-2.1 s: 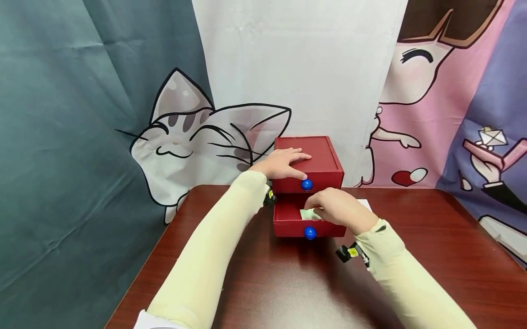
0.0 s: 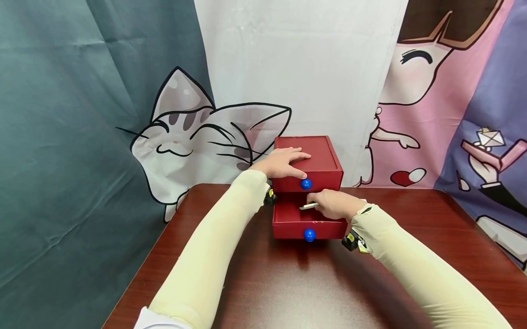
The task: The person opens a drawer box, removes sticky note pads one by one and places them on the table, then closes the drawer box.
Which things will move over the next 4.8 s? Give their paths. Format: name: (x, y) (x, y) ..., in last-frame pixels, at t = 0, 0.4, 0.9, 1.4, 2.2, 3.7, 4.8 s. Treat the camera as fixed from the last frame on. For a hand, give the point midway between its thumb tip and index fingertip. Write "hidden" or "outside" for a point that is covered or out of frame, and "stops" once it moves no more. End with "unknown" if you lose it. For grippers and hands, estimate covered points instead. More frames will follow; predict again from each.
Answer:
pale green sticky note pad: (311, 206) (310, 206) (321, 197) (342, 189) (368, 192) (389, 221) (386, 211)
right hand: (311, 209) (310, 210) (321, 202) (345, 195) (370, 196) (390, 225) (390, 219)

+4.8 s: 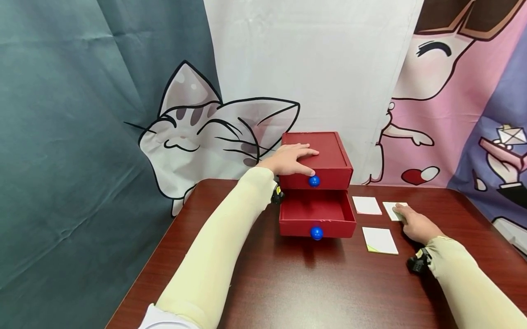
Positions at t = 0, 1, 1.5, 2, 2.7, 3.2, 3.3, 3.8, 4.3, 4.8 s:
right hand: (401, 219) (399, 213) (396, 201) (367, 194) (349, 203) (347, 205) stops

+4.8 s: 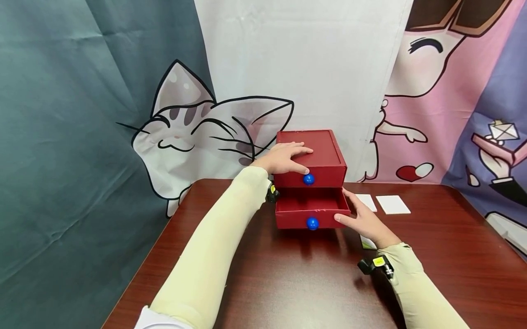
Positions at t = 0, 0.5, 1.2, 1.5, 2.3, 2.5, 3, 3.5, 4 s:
red drawer with blue knob: (312, 212) (310, 207) (309, 202) (309, 201) (308, 196) stops
right hand: (338, 202) (335, 198) (332, 192) (331, 191) (329, 189) (329, 189) (329, 189) (331, 186) (333, 186)

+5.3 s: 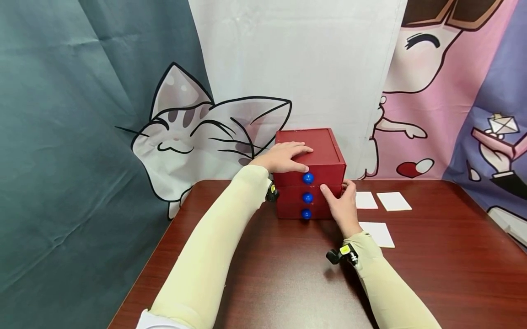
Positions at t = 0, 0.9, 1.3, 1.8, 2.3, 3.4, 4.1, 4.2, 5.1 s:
red drawer with blue knob: (307, 211) (307, 211) (307, 211) (307, 212) (307, 214) (307, 218) (308, 222) stops
right hand: (334, 183) (318, 206) (305, 217) (304, 218) (304, 222) (306, 232) (310, 239) (311, 240) (310, 244)

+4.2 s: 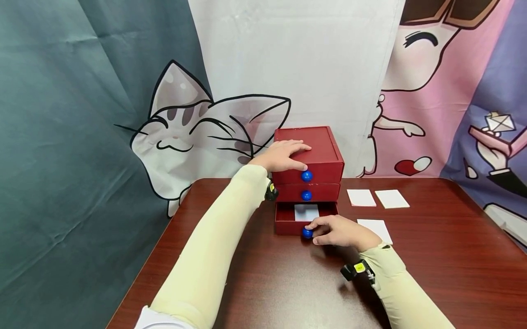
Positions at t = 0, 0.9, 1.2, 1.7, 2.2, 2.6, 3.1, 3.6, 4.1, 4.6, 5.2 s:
red drawer with blue knob: (307, 220) (308, 223) (308, 225) (308, 227) (310, 231) stops
pale blue sticky note pad: (306, 213) (306, 213) (306, 213) (306, 213) (306, 213) (306, 213) (306, 213) (310, 226) (314, 220) (315, 220) (315, 216)
right hand: (310, 238) (309, 242) (310, 244) (310, 248) (310, 254) (306, 234) (307, 227) (303, 235) (307, 230) (309, 228) (314, 222)

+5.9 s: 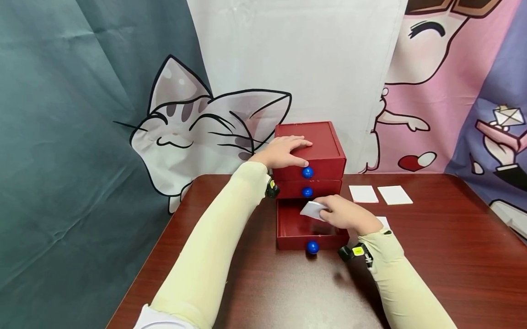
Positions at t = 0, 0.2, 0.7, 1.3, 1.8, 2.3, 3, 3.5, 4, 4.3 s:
pale blue sticky note pad: (315, 211) (320, 208) (338, 205) (374, 209) (395, 213) (405, 221) (409, 228) (411, 229) stops
right hand: (315, 212) (320, 210) (338, 205) (376, 208) (398, 214) (406, 223) (401, 233) (404, 234) (405, 234) (412, 225)

